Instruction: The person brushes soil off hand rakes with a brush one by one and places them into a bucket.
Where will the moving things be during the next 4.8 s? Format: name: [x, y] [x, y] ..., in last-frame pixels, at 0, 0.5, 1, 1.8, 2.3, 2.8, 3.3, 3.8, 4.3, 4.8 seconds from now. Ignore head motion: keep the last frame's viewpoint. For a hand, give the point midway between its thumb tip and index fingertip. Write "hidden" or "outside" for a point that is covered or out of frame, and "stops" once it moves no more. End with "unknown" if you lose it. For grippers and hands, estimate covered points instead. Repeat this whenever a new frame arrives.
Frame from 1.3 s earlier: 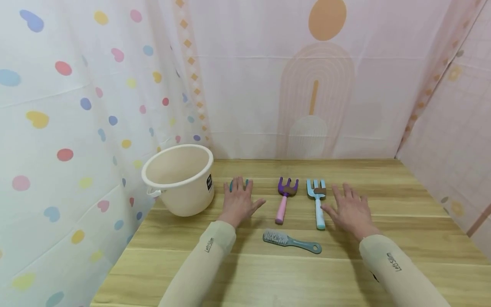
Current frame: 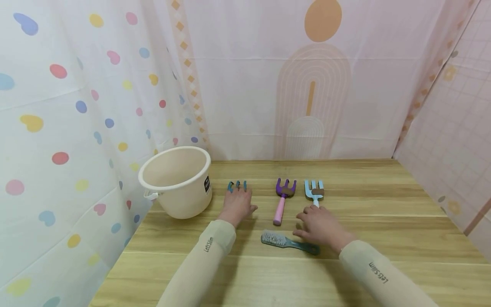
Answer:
gray-blue scrub brush: [289, 243] [289, 243] [288, 243] [287, 238] [285, 234] [289, 216] [301, 201] [308, 193] [312, 188] [314, 187]
left hand: [242, 199] [241, 203] [241, 204] [235, 203] [235, 200] [236, 201] [243, 202] [263, 205] [273, 204] [266, 204]
right hand: [284, 225] [280, 244] [279, 243] [279, 241] [278, 236] [280, 220] [290, 203] [297, 197] [301, 192] [302, 191]

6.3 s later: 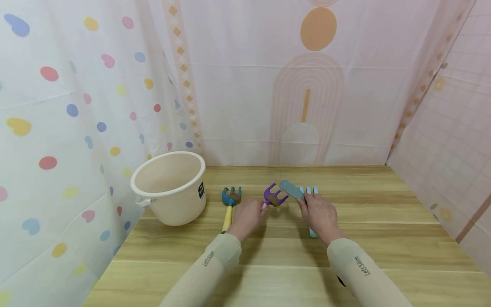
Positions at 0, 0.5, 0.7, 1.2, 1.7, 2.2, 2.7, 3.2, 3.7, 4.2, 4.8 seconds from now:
gray-blue scrub brush: [300, 195] [293, 198] [296, 200] [297, 200] [289, 207] [291, 207] [289, 208] [289, 208] [296, 204] [296, 202] [290, 207]
purple hand rake with pink handle: [266, 204] [267, 207] [266, 207] [265, 207] [267, 211] stops
left hand: [252, 209] [253, 213] [253, 213] [253, 209] [254, 214] [255, 217] stops
right hand: [288, 198] [281, 200] [283, 202] [284, 206] [278, 212] [279, 209] [277, 210] [277, 209] [284, 210] [283, 206] [277, 208]

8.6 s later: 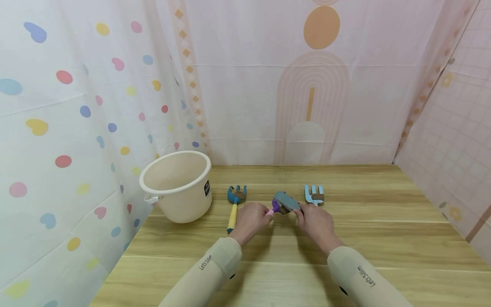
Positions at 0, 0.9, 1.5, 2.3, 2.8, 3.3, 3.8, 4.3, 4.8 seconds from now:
gray-blue scrub brush: [296, 206] [297, 206] [294, 208] [300, 206] [307, 205] [294, 211] [295, 207] [300, 206] [301, 207]
right hand: [284, 209] [285, 210] [283, 212] [288, 210] [296, 213] [283, 213] [283, 210] [287, 208] [288, 210]

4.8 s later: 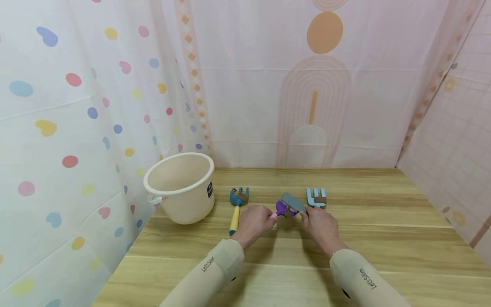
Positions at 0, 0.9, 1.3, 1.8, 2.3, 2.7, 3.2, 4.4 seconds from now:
gray-blue scrub brush: [303, 209] [305, 208] [307, 207] [309, 206] [312, 205] [315, 205] [317, 205] [306, 211]
right hand: [290, 212] [293, 213] [295, 214] [298, 214] [301, 214] [303, 213] [305, 214] [293, 216]

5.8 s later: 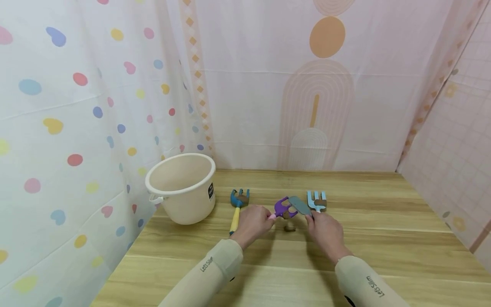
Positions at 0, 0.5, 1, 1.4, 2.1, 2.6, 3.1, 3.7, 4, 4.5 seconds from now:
gray-blue scrub brush: [308, 212] [296, 215] [299, 215] [311, 213] [297, 214] [301, 213] [303, 214] [306, 213] [296, 217] [302, 216]
right hand: [296, 217] [284, 220] [288, 218] [299, 221] [286, 218] [289, 219] [290, 219] [292, 217] [286, 219] [290, 220]

